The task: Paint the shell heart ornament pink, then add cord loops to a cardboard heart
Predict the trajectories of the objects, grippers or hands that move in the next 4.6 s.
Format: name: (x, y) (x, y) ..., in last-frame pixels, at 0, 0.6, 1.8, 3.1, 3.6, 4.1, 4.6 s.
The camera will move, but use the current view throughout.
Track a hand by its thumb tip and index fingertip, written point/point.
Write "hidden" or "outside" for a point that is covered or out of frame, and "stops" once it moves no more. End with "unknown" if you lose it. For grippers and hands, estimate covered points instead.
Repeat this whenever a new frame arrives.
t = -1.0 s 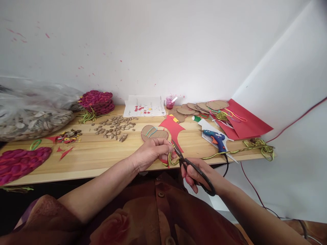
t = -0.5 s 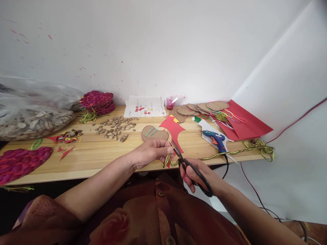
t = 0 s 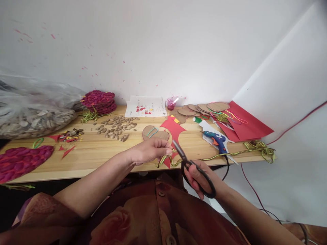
black-handled scissors: (188, 163) (187, 129) (181, 123) stops
short bunch of yellow-green and brown yarn: (163, 159) (165, 162) (191, 148) (175, 123) (154, 136) (137, 117) (142, 114)
left hand: (179, 154)/(170, 157) (176, 155)/(169, 158) (199, 140)/(192, 142) (177, 120)/(175, 122) (157, 123)/(156, 128) (135, 105)/(135, 112) (137, 113)/(138, 115)
right hand: (191, 167)/(193, 181) (188, 133)/(192, 137) (269, 127)/(275, 136) (241, 128)/(244, 129) (157, 127)/(153, 122) (138, 113)/(136, 125) (143, 116)/(143, 124)

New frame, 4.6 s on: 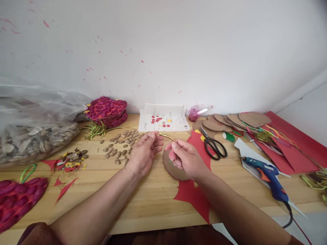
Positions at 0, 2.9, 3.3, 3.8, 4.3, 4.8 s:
left hand: (159, 133)/(159, 136) (166, 138)/(166, 140) (169, 141)/(171, 139) (169, 142)/(170, 140) (168, 139)/(169, 139) (167, 142)/(168, 137)
right hand: (171, 142)/(167, 151) (182, 156)/(180, 161) (171, 142)/(172, 151) (172, 138)/(176, 141) (187, 121)/(175, 142) (161, 183)/(173, 183)

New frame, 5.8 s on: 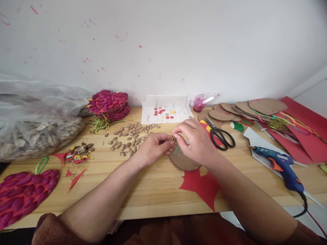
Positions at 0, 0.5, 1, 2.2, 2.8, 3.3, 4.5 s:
short bunch of yellow-green and brown yarn: (173, 138) (172, 134) (166, 131) (167, 135) (169, 134) (169, 140) (174, 142)
left hand: (178, 144)/(178, 148) (177, 138)/(177, 137) (175, 135)/(173, 130) (168, 140)/(174, 137) (171, 140)/(170, 124) (172, 139)/(172, 125) (175, 131)/(181, 146)
right hand: (178, 133)/(175, 137) (202, 111)/(206, 112) (180, 128)/(180, 129) (176, 134)/(171, 128) (174, 136)/(169, 133) (169, 139)/(169, 143) (175, 131)/(180, 136)

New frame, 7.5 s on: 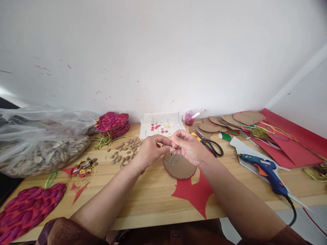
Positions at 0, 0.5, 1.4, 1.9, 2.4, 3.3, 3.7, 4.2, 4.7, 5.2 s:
short bunch of yellow-green and brown yarn: (172, 147) (168, 145) (165, 148) (168, 142) (169, 144) (171, 145) stops
left hand: (176, 149)/(172, 147) (172, 147)/(168, 153) (169, 139)/(167, 143) (173, 144)/(171, 146) (174, 146)/(173, 147) (172, 146)/(173, 147) (170, 146)/(172, 147) (171, 147)/(172, 149) (172, 148)/(173, 149) (175, 149)/(174, 148)
right hand: (172, 137)/(177, 142) (170, 139)/(174, 143) (176, 129)/(176, 139) (167, 137)/(169, 140) (169, 136)/(172, 140) (170, 139)/(175, 142) (171, 141)/(175, 143) (171, 137)/(175, 139) (171, 135)/(172, 139) (172, 134)/(176, 137)

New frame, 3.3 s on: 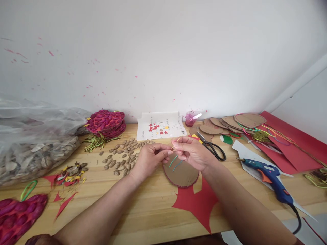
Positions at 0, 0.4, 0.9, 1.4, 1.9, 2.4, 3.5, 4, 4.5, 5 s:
short bunch of yellow-green and brown yarn: (172, 150) (172, 150) (173, 148) (174, 149) (173, 149) (171, 158) (169, 160) (169, 160) (165, 154) (167, 152)
left hand: (174, 151)/(174, 151) (171, 151)/(173, 151) (172, 152)/(173, 154) (174, 153)/(174, 154) (177, 154)/(175, 152) (176, 156)/(172, 160) (176, 149)/(173, 151) (176, 149)/(171, 151) (167, 141)/(164, 144) (170, 143)/(166, 145)
right hand: (173, 144)/(177, 146) (173, 146)/(177, 147) (173, 141)/(176, 143) (173, 139)/(174, 143) (175, 138)/(178, 141) (174, 140)/(175, 142) (174, 139)/(177, 141) (173, 139)/(175, 139) (168, 141)/(171, 151) (170, 142)/(171, 143)

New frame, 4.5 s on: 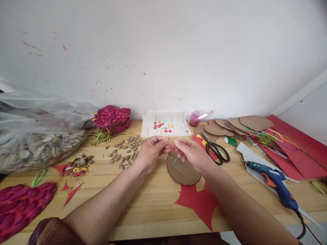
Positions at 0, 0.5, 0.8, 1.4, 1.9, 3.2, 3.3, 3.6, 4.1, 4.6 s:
short bunch of yellow-green and brown yarn: (170, 152) (172, 149) (173, 146) (174, 145) (172, 147) (174, 148) (174, 148) (174, 148) (171, 147) (166, 149)
left hand: (173, 139)/(169, 142) (175, 141)/(171, 143) (174, 146)/(174, 147) (170, 145)/(174, 146) (170, 144)/(172, 146) (173, 146)/(171, 146) (174, 146)/(171, 146) (176, 146)/(174, 141) (174, 142)/(170, 143) (167, 134)/(164, 140)
right hand: (174, 139)/(176, 149) (175, 140)/(176, 141) (174, 140)/(176, 143) (173, 143)/(175, 143) (171, 146)/(171, 146) (174, 144)/(176, 148) (174, 144)/(175, 148) (173, 144)/(174, 148) (172, 144)/(172, 148) (169, 148)/(170, 150)

